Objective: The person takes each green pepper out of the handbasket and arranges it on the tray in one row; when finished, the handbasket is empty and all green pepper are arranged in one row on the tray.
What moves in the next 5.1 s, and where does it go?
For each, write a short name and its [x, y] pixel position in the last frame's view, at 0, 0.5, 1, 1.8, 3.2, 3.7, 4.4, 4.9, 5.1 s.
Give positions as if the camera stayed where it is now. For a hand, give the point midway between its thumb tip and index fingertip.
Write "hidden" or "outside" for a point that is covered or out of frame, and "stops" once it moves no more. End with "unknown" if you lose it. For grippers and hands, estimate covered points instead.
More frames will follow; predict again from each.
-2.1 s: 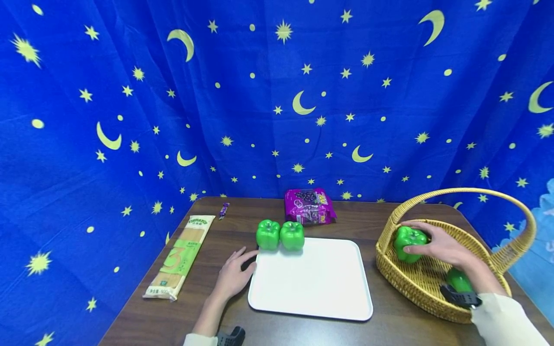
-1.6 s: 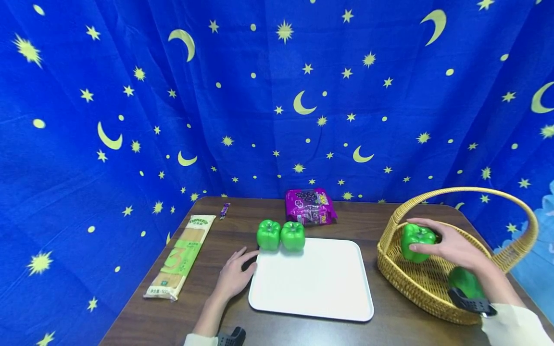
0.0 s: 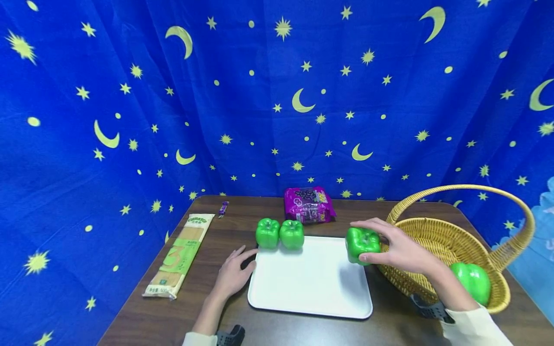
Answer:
green bell pepper: [363, 245] [348, 237] [338, 247] [335, 249] [318, 235] stops
right hand: [355, 242] [339, 234] [329, 243] [333, 245] [319, 233] [319, 232] [333, 227] [352, 246] [366, 251]

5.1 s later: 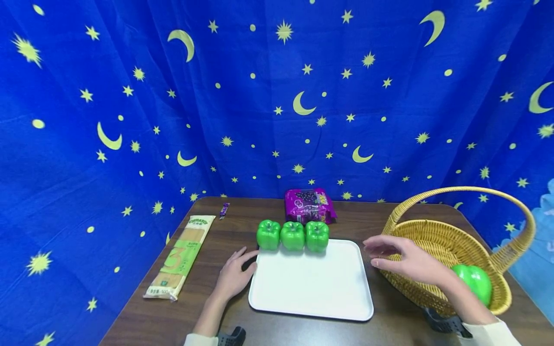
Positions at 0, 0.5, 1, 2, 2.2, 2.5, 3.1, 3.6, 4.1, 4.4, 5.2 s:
green bell pepper: [469, 285] [469, 285] [469, 285] [469, 285] [469, 286] [463, 284] [450, 266] [445, 265] [441, 256] [437, 250] [433, 250]
right hand: [367, 253] [409, 245] [435, 249] [439, 261] [438, 268] [438, 266] [430, 241] [426, 246] [422, 239] [428, 236] [433, 245]

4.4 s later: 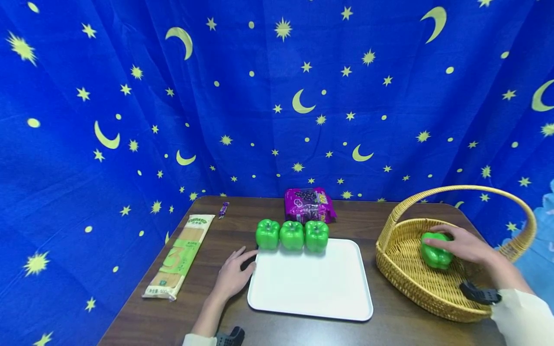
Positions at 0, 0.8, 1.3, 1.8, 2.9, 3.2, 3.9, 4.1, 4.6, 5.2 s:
green bell pepper: [437, 250] [434, 250] [434, 247] [430, 239] [428, 242] [430, 244] [432, 246] [431, 247] [428, 245] [424, 244]
right hand: [428, 236] [433, 245] [429, 239] [426, 233] [422, 235] [422, 237] [422, 239] [422, 239] [419, 238] [416, 239]

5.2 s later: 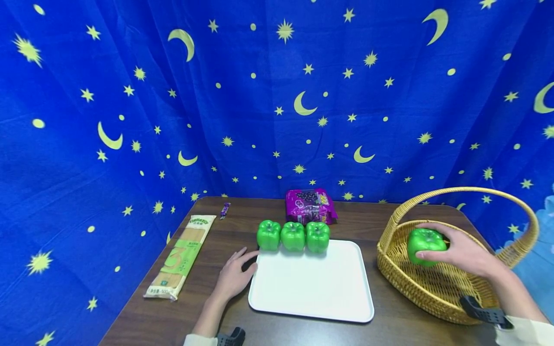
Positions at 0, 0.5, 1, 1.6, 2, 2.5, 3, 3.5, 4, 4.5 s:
green bell pepper: [426, 246] [419, 248] [397, 256] [359, 256] [352, 265] [351, 266] [350, 264] [347, 252] [345, 241] hidden
right hand: [417, 241] [409, 243] [388, 252] [349, 254] [341, 262] [349, 262] [353, 265] [352, 252] [352, 240] unknown

